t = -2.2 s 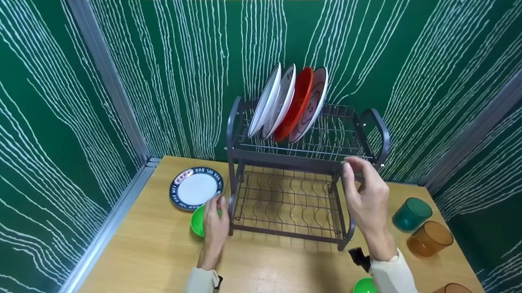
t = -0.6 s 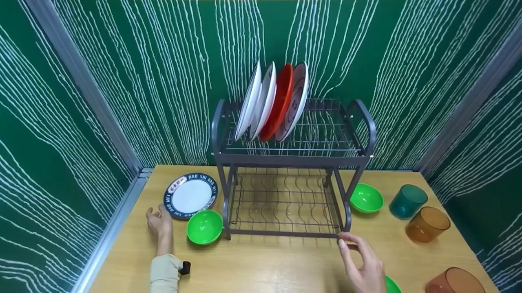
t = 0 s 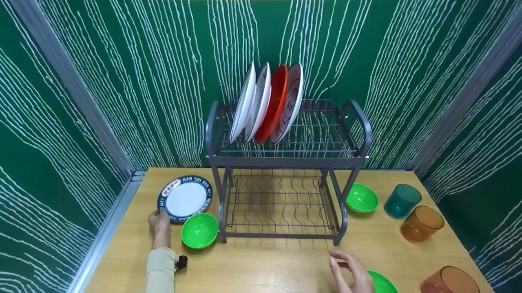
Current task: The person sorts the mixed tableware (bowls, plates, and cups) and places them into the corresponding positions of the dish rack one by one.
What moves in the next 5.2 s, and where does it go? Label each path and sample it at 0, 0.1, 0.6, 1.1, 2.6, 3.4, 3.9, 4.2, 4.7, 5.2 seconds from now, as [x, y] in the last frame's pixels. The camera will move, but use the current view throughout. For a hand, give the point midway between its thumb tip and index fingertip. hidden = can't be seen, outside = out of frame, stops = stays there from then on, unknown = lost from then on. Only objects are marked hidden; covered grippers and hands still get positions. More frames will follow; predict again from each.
white plate with blue lettered rim: [186, 199] [186, 199] [184, 199] [183, 200] [162, 222] [187, 232] [211, 240] [229, 247] [242, 257] [256, 262]
left hand: [171, 208] [173, 208] [169, 208] [165, 207] [137, 234] [157, 233] [180, 232] [197, 232] [213, 233] [232, 231]
right hand: [341, 252] [341, 254] [340, 256] [343, 263] [311, 255] [298, 240] [292, 232] [287, 221] [279, 212] [281, 218]

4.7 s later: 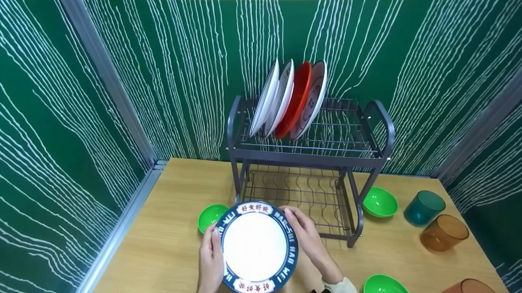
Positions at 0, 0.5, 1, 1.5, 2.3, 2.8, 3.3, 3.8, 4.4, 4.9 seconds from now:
white plate with blue lettered rim: [255, 248] [268, 254] [276, 256] [286, 257] [302, 254] [316, 250] [325, 246] [337, 238] [347, 225] [352, 210]
left hand: [229, 223] [247, 223] [258, 220] [266, 222] [255, 214] [244, 203] [244, 199] [248, 193] [250, 189] [252, 194]
right hand: [294, 208] [296, 214] [301, 228] [314, 230] [332, 229] [348, 223] [359, 219] [374, 213] [387, 201] [395, 190]

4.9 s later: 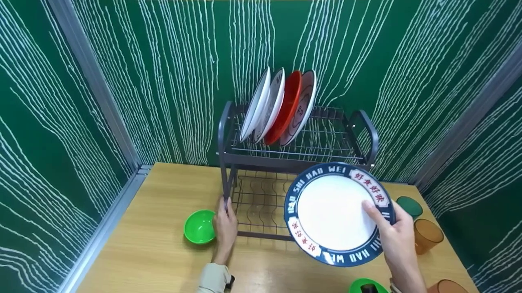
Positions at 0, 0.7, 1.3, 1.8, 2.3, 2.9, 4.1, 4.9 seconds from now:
white plate with blue lettered rim: [338, 214] [351, 175] [357, 150] [354, 132] [339, 117] [323, 111] [316, 109] [317, 105]
right hand: [378, 195] [401, 166] [406, 145] [397, 128] [375, 110] [350, 98] [335, 92] [332, 91]

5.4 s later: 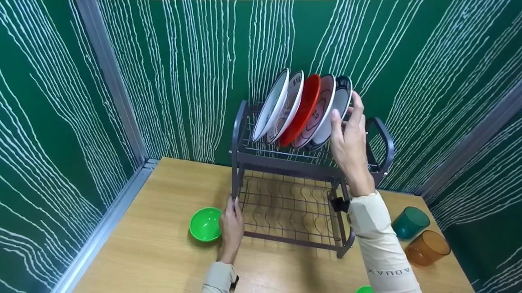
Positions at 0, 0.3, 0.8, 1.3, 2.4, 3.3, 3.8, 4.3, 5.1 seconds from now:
green plastic bowl: [365, 290] [365, 290] [365, 290] [365, 290] [365, 290] [365, 290] [365, 290] outside outside
left hand: [247, 198] [247, 197] [248, 199] [248, 198] [249, 200] [246, 201] [244, 205] [242, 213] [245, 229]
right hand: [354, 102] [357, 113] [366, 130] [374, 155] [411, 218] [412, 269] [403, 292] outside outside

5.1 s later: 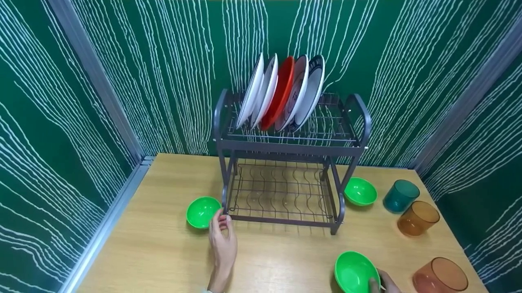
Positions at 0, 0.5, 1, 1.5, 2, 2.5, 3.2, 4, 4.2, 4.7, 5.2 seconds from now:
green plastic bowl: [357, 273] [337, 265] [320, 259] [308, 255] [304, 254] [277, 227] [251, 200] [244, 192] stops
left hand: [237, 213] [254, 219] [277, 226] [300, 238] [299, 240] [276, 220] [256, 197] [258, 193] [258, 192] [258, 188] [257, 187]
right hand: [378, 268] [361, 258] [344, 250] [330, 246] [327, 244] [323, 248] [335, 252] [346, 254] [355, 252] [382, 237] [386, 222]

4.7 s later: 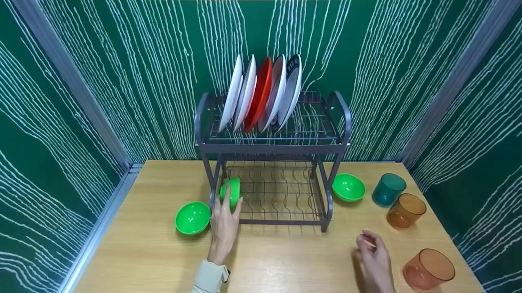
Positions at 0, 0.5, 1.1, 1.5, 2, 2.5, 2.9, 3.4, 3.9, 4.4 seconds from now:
green plastic bowl: [348, 188] [348, 188] [348, 188] [348, 188] [348, 188] [349, 187] [349, 187] [353, 190] [357, 200] [359, 212]
left hand: [246, 191] [245, 189] [242, 191] [238, 192] [238, 196] [238, 207] [250, 219] [257, 229] [264, 236] [273, 237]
right hand: [371, 231] [374, 216] [378, 203] [374, 200] [374, 192] [372, 190] [369, 190] [374, 196] [378, 205] [382, 214]

